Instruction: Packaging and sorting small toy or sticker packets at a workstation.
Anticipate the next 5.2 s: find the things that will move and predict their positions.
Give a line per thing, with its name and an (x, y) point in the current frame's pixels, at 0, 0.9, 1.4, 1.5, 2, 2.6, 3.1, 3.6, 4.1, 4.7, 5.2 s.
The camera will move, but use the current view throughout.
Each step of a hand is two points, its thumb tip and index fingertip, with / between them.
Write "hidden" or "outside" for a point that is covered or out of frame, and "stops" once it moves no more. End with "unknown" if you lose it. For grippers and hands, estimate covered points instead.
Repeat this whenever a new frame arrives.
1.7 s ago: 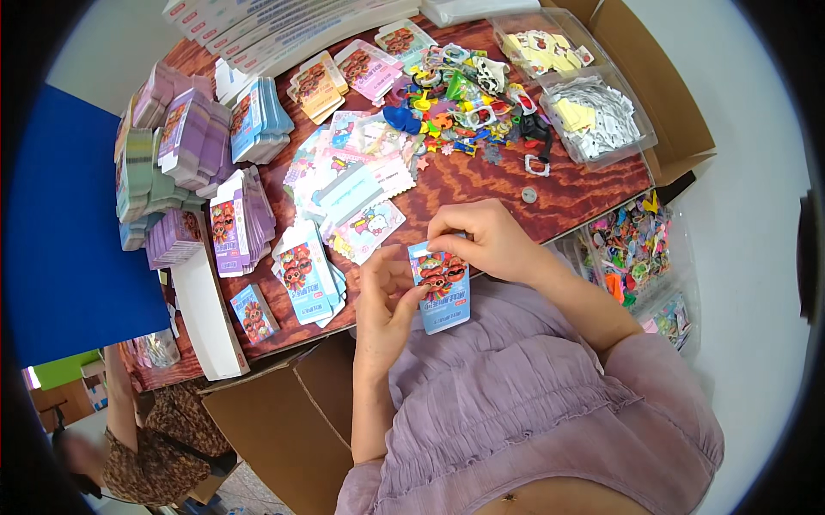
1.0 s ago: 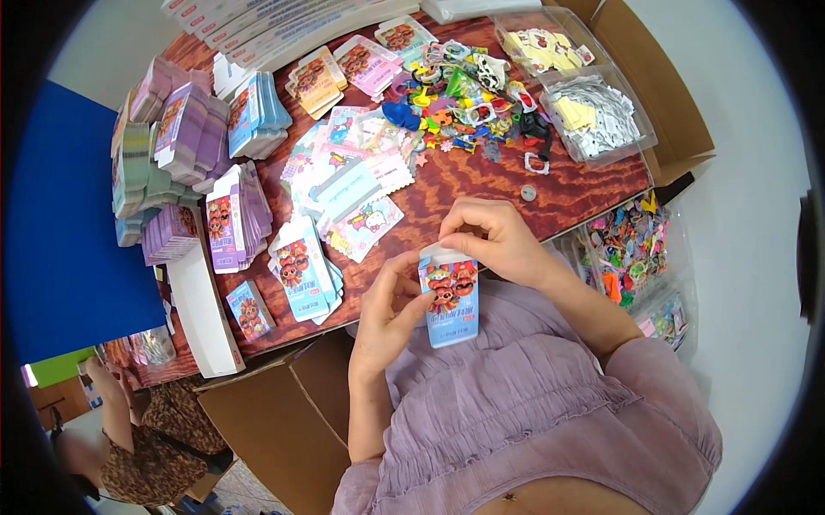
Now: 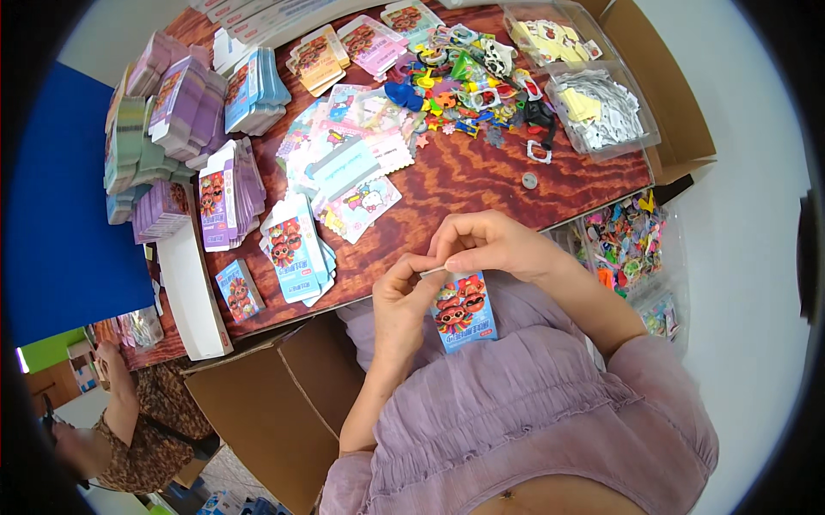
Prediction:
blue cartoon packaging box: (463, 309) (467, 311) (461, 309) (461, 307) (464, 306) (461, 287) (466, 295) (463, 295) (447, 225) (183, 271) (198, 224)
stack of flat purple boxes: (229, 196) (229, 196) (229, 196) (229, 196) (229, 196) (229, 196) (229, 196) (229, 196) (229, 196) (229, 196) (227, 172)
left hand: (441, 274)/(445, 266) (449, 279)/(451, 269) (438, 280)/(433, 263) (440, 286)/(416, 255) (443, 315)/(432, 274) (444, 290)/(424, 252) (446, 293)/(425, 244) (446, 296)/(437, 251) (431, 272)/(383, 207) (163, 276)/(179, 257) (184, 219)/(205, 207)
right hand: (449, 265)/(445, 260) (463, 280)/(461, 265) (458, 270)/(459, 262) (461, 264)/(462, 256) (480, 281)/(477, 266) (468, 257)/(466, 250) (476, 261)/(473, 257) (482, 277)/(468, 266) (472, 194)/(459, 183) (262, 272)/(262, 268) (252, 240)/(257, 235)

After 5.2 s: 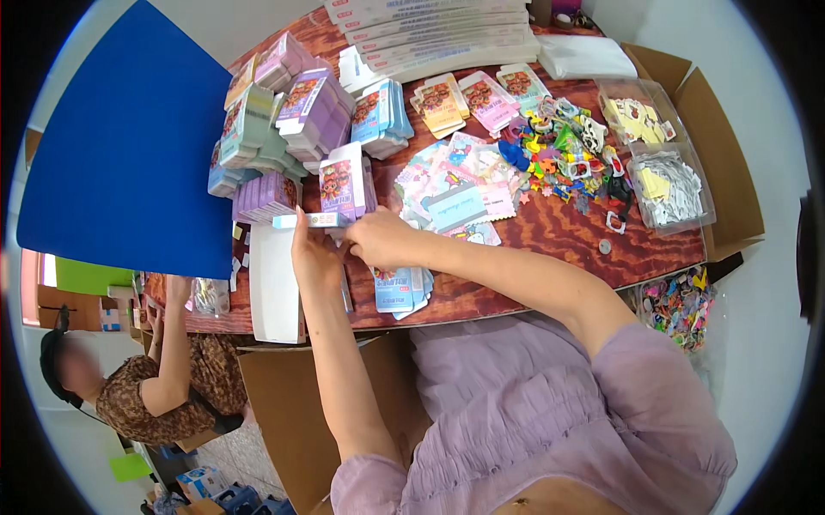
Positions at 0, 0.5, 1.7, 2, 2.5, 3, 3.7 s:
blue cartoon packaging box: (307, 221) (306, 229) (451, 275) (457, 274) (483, 278) (489, 268) (485, 267)
grey-blue card: (454, 206) (454, 206) (453, 207) (501, 250) hidden hidden hidden
small white plastic toy frame: (577, 170) (577, 170) (577, 170) (577, 170) (577, 170) (567, 181) (553, 195)
left hand: (295, 213)/(316, 209) (292, 221)/(322, 218) (467, 299)/(429, 264) (471, 294)/(439, 254) (495, 298)/(473, 253) stops
right hand: (355, 250)/(359, 247) (352, 211)/(352, 195) (473, 203)/(476, 183) (510, 219)/(517, 219) (509, 268)/(488, 232) (577, 176)/(580, 168) (548, 184)/(546, 180)

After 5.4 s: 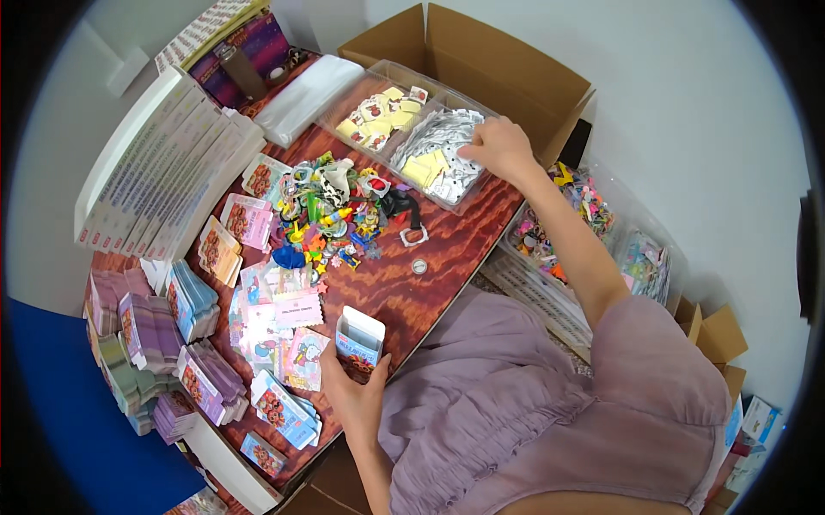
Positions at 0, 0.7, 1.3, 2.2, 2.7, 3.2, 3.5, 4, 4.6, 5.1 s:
blue cartoon packaging box: (358, 342) (360, 341) (360, 344) (384, 321) (464, 177) (460, 178) (400, 238) (359, 323) (344, 357) (371, 371)
white packet with yellow sticker: hidden (463, 143) (440, 155) (459, 138) (454, 137) (483, 113) (419, 202) (352, 303) hidden hidden
left hand: (382, 360)/(334, 340) (385, 359)/(335, 339) (387, 361)/(337, 340) (406, 345)/(359, 314) (473, 212)/(452, 169) (475, 211)/(442, 170) (418, 264)/(370, 232) (382, 329)/(329, 318) (361, 367)/(315, 358) (371, 383)/(342, 363)
right hand: (470, 151)/(480, 148) (456, 149)/(463, 149) (441, 159)/(445, 153) (461, 123)/(467, 120) (457, 125)/(464, 121) (489, 105)/(493, 105) (427, 187)/(436, 186) (363, 302)/(359, 290) (350, 349)/(340, 335) (368, 352)/(359, 351)

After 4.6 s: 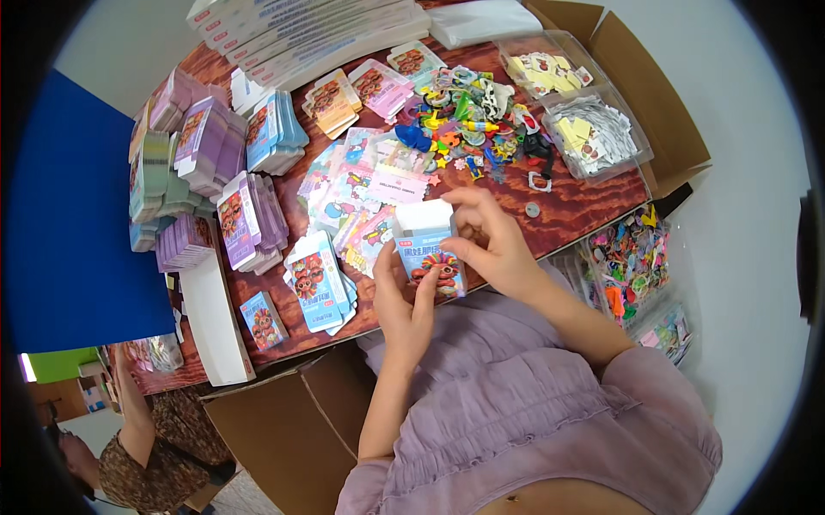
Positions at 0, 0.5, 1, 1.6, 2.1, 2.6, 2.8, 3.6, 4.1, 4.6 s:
blue cartoon packaging box: (429, 252) (448, 280) (471, 273) (443, 324) (259, 320) stops
blue cartoon packaging box: (313, 286) (313, 286) (313, 286) (313, 286) (316, 294) (350, 321) (410, 338) (458, 290) (464, 300) (459, 308)
left hand: (437, 272)/(394, 242) (438, 293)/(419, 259) (458, 287)/(430, 249) (432, 327)/(416, 294) (245, 328)/(225, 312) (357, 344)/(334, 303) (432, 344)/(428, 300) (430, 305)/(416, 273) (440, 301)/(415, 272) (436, 309)/(416, 267)
right hand: (446, 246)/(445, 228) (461, 258)/(451, 253) (473, 245)/(469, 243) (451, 298)/(433, 293) (326, 286)/(306, 260) (355, 301)/(344, 290) (418, 306)/(412, 297) (469, 262)/(461, 251) (463, 271)/(458, 262) (472, 276)/(463, 270)

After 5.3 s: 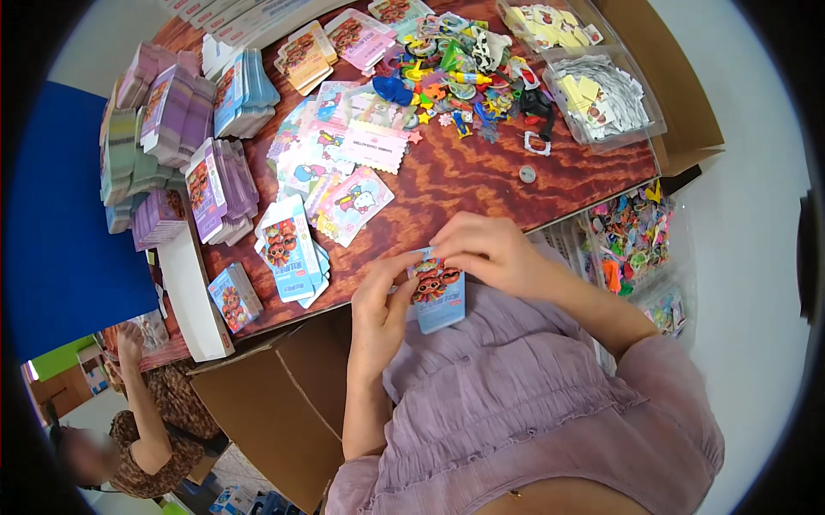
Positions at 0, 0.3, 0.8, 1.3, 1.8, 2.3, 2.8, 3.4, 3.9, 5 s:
blue cartoon packaging box: (438, 290) (365, 260) (359, 247) (400, 252) (413, 247) (392, 243) (395, 237) (440, 234) (437, 238) (454, 228)
pink scalloped-edge card: (375, 147) (375, 147) (378, 145) (435, 205) (429, 237) hidden hidden hidden hidden hidden
black plastic toy: (538, 107) (538, 107) (538, 107) (538, 107) (538, 107) (527, 98) (511, 167) (496, 180) (457, 222) hidden
left hand: (408, 284)/(402, 244) (404, 274)/(338, 222) (387, 266)/(330, 232) (419, 281)/(380, 234) (427, 275)/(391, 224) (412, 268)/(365, 227) (416, 270)/(368, 226) (440, 261)/(405, 214) (438, 262)/(405, 212) (453, 247)/(424, 201)
right hand: (450, 261)/(437, 251) (400, 220)/(394, 216) (393, 147)/(391, 124) (465, 231)/(463, 226) (470, 260)/(431, 214) (525, 112)/(519, 104) (527, 153)/(521, 133) (506, 189)/(502, 175) (460, 226)/(447, 198) (480, 236)/(467, 214)

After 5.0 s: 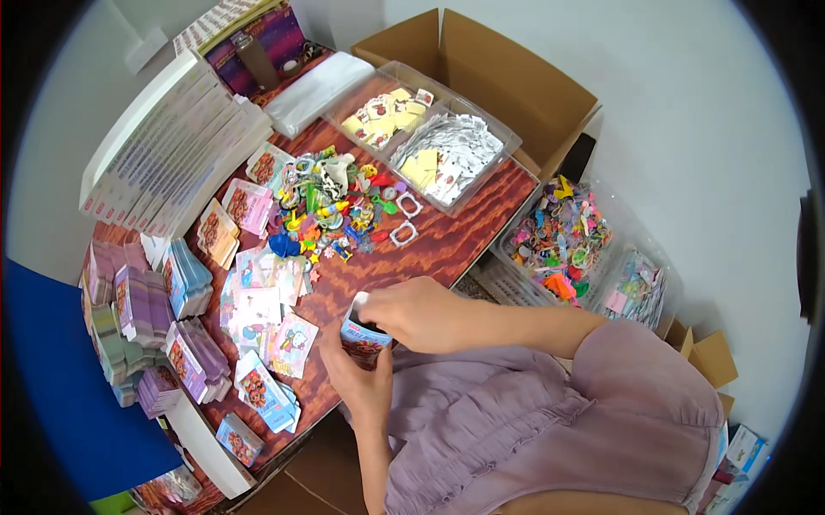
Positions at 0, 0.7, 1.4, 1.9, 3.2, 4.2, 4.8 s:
blue cartoon packaging box: (365, 335) (354, 343) (349, 343) (347, 344) (347, 350) (341, 358) (335, 358)
black plastic toy: hidden (357, 344) (350, 342) (348, 341) (347, 347) hidden (318, 358)
white packet with yellow sticker: hidden hidden hidden (477, 129) (437, 162) hidden hidden
left hand: (380, 346)/(337, 323) (387, 348)/(336, 322) (379, 356)/(332, 331) (373, 359)/(325, 335) (375, 364)/(327, 339) (365, 364)/(315, 351) (366, 357)/(311, 356)
right hand: (385, 333)/(368, 321) (470, 132)/(472, 133) (463, 125)/(465, 121) (472, 122)/(480, 125) (445, 165)/(436, 157) (342, 345)/(344, 339) (352, 354)/(333, 337)

